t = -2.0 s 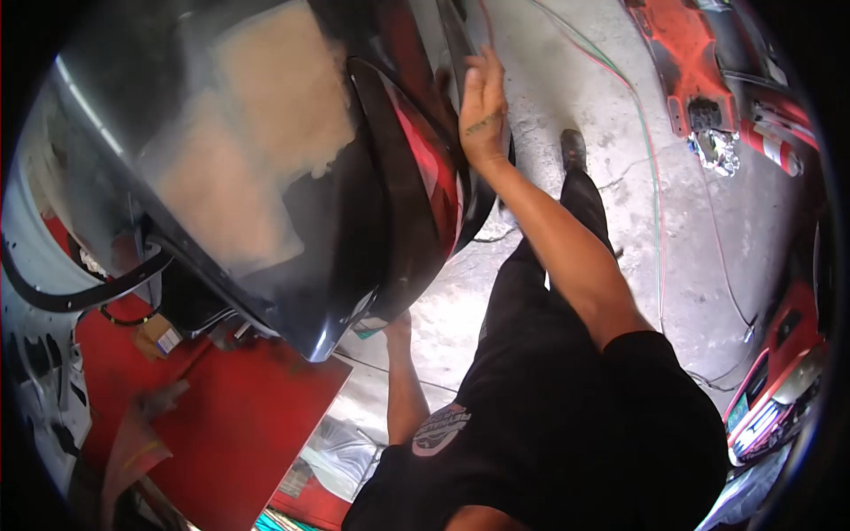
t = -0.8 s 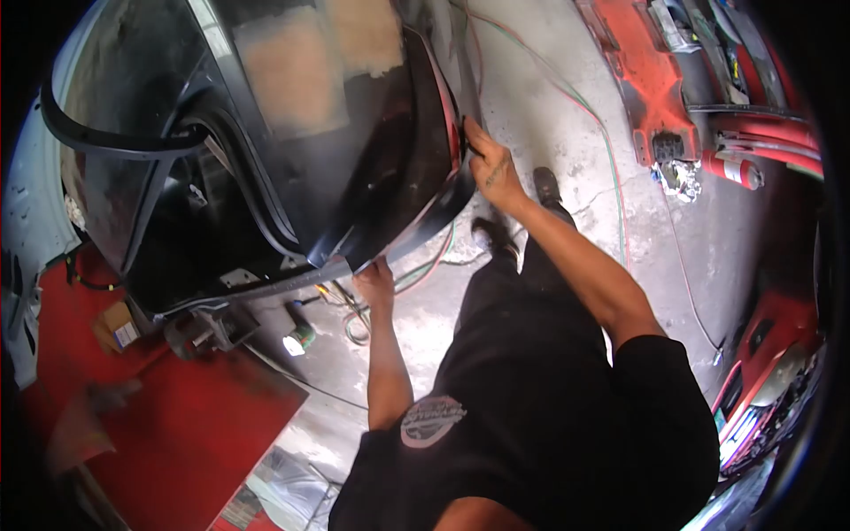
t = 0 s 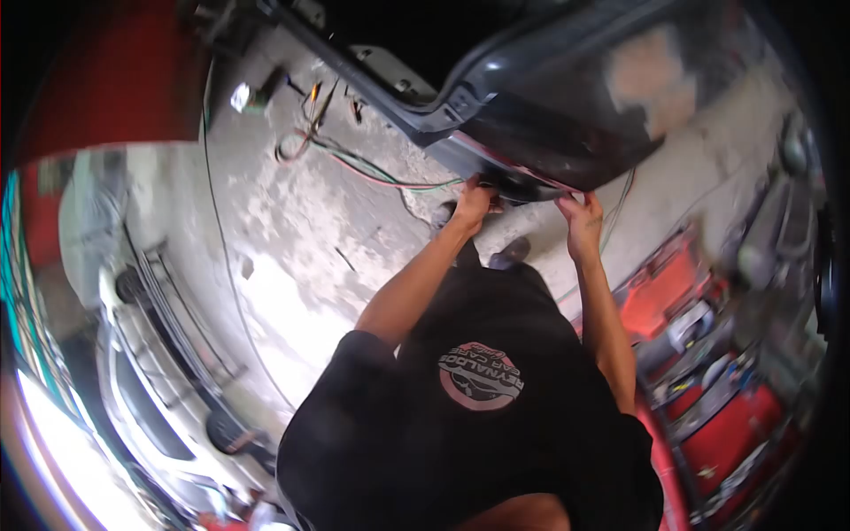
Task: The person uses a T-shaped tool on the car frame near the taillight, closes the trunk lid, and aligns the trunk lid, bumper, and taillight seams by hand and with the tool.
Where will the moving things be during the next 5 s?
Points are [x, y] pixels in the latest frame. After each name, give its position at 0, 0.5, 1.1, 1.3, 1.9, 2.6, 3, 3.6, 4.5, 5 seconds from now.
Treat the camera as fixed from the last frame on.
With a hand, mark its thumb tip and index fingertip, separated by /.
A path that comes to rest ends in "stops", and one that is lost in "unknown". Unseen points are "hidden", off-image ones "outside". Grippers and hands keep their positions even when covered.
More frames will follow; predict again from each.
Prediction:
dark gray rear bumper cover: [485, 175] [482, 176] [484, 171] [485, 170] [493, 169] [489, 165] [481, 158] [483, 162] [494, 167] [493, 166]
left hand: [493, 188]/[496, 179] [454, 163]/[464, 168] [434, 149]/[439, 149] [436, 147]/[441, 149] [455, 149]/[456, 151] [427, 134]/[425, 130] [425, 133]/[427, 129] [431, 129]/[429, 126] [403, 136]/[403, 134] [414, 132]/[411, 129]

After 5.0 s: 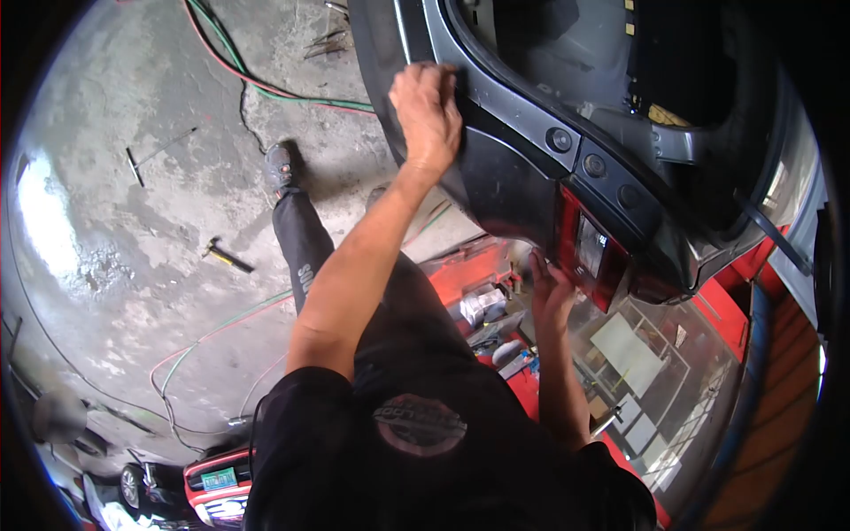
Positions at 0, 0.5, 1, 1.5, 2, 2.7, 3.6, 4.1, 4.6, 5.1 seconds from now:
metal T-handle socket wrench: [157, 151] [157, 151] [157, 151] hidden hidden [169, 153] [190, 266] [211, 323] [221, 429] [220, 355]
dark gray rear bumper cover: [467, 166] [449, 164] [419, 108] stops
left hand: [449, 80]/[451, 72] [484, 120]/[484, 121] [326, 146]/[333, 145] [140, 176]/[142, 177] [77, 174]/[81, 168] [79, 151]/[81, 149] [218, 260]/[227, 258] [408, 110]/[415, 112] [497, 182]/[478, 198] [495, 177]/[478, 186]
right hand: [553, 268]/[561, 242] [544, 262]/[556, 244] [460, 235]/[447, 216] [355, 164]/[351, 149] [138, 148]/[141, 156] [185, 141]/[189, 147] [217, 337]/[256, 293] [176, 408]/[182, 373] [168, 461]/[170, 433] [142, 383]/[159, 352]

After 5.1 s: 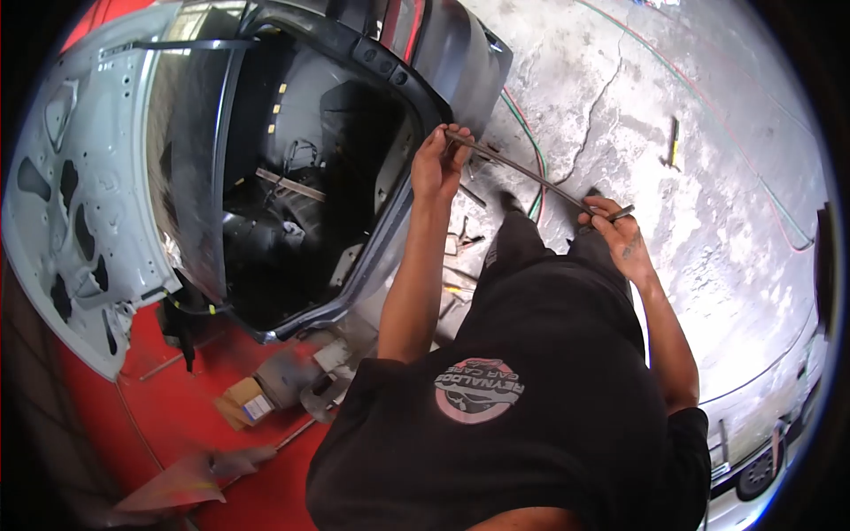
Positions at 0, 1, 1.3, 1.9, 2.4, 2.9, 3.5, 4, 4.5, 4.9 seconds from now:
metal T-handle socket wrench: [537, 178] [473, 121] [474, 115] [464, 125] [455, 138] [457, 129] [458, 120] stops
left hand: [438, 132]/[445, 128] [416, 92]/[404, 80] [419, 91]/[409, 79] [421, 97]/[408, 83] [418, 99]/[398, 84] [419, 98]/[399, 82] [440, 104]/[450, 101] stops
right hand: [599, 217]/[590, 204] [512, 155]/[506, 145] [518, 147]/[508, 141] [503, 160]/[497, 156] [484, 178]/[482, 167] [494, 174]/[489, 156] [492, 157]/[489, 144] [501, 163]/[506, 139] [509, 162]/[515, 135] [490, 159]/[493, 163]

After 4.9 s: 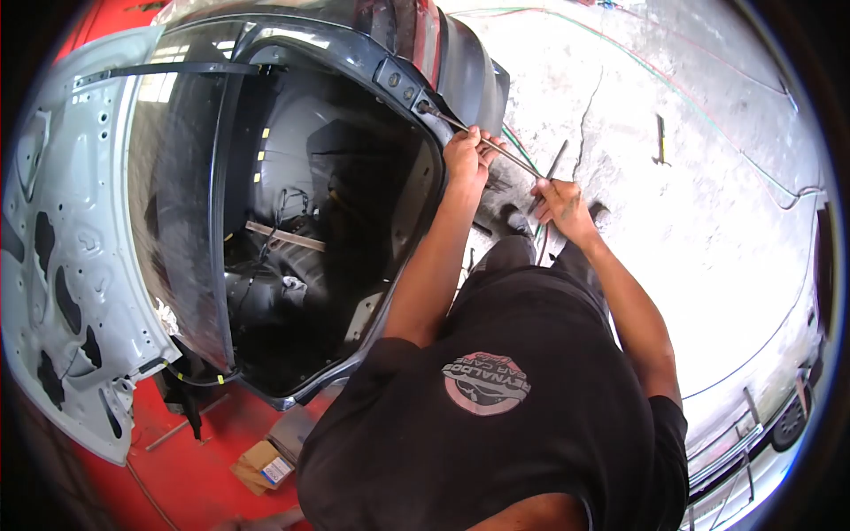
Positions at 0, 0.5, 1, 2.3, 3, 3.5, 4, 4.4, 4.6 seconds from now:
left hand: [475, 129]/[478, 130] [476, 125]/[477, 127] [473, 122]/[475, 128] [466, 119]/[467, 124] stops
right hand: [540, 186]/[538, 190] [550, 190]/[548, 168] [552, 196]/[550, 166] [560, 191]/[558, 159] [546, 171]/[540, 183] [544, 189]/[543, 162] [551, 163]/[546, 167] [556, 186]/[557, 155] [545, 186]/[548, 171]

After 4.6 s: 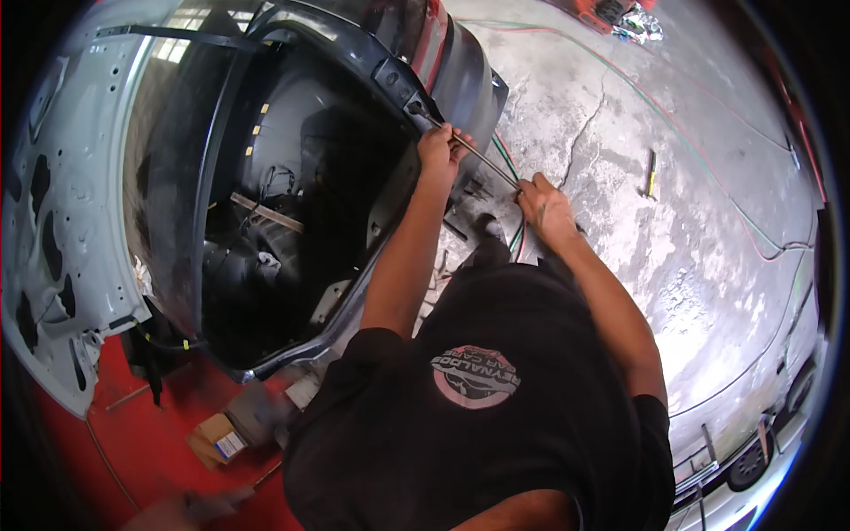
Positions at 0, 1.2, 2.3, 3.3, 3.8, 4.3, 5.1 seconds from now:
metal T-handle socket wrench: [481, 157] [474, 170] [470, 178] [475, 155] [477, 160] [475, 166] [475, 150]
left hand: [448, 126]/[450, 127] [508, 196]/[515, 194] [500, 218]/[501, 207] [503, 194]/[505, 170] [506, 192]/[512, 175] [501, 196]/[509, 185] [511, 193]/[527, 173]
right hand: [517, 199]/[522, 186] [504, 70]/[493, 45] [455, 49]/[432, 14] [452, 50]/[435, 28] [457, 51]/[435, 26] [450, 9]/[444, 8] [437, 8]/[428, 16]

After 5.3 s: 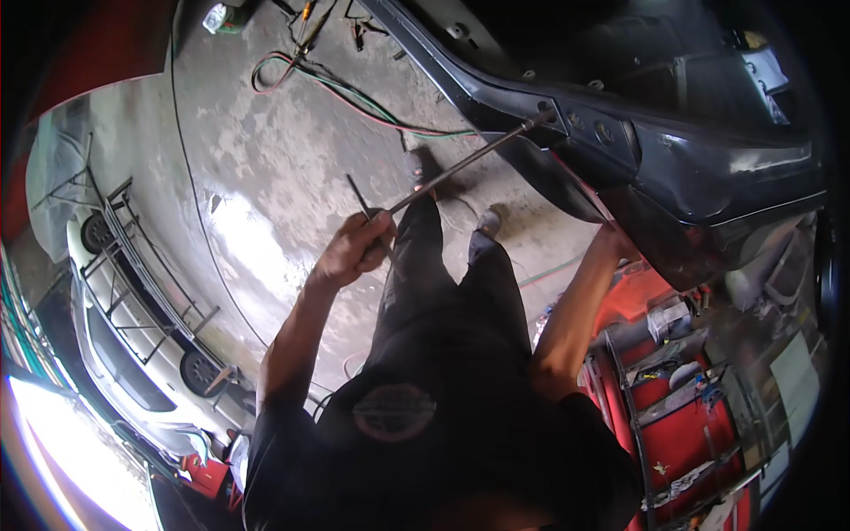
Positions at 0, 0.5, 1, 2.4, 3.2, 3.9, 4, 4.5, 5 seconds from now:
metal T-handle socket wrench: [450, 171] [438, 177] [442, 179] [435, 180] [434, 182] [434, 186] [435, 186] [440, 183] [437, 179]
left hand: [382, 210]/[391, 233] [388, 220]/[379, 210] [366, 222]/[374, 207] [369, 232]/[368, 211] [370, 229]/[355, 211] [383, 230]/[386, 223] [383, 229]/[390, 223] [389, 228]/[394, 233] [388, 221]/[389, 221]

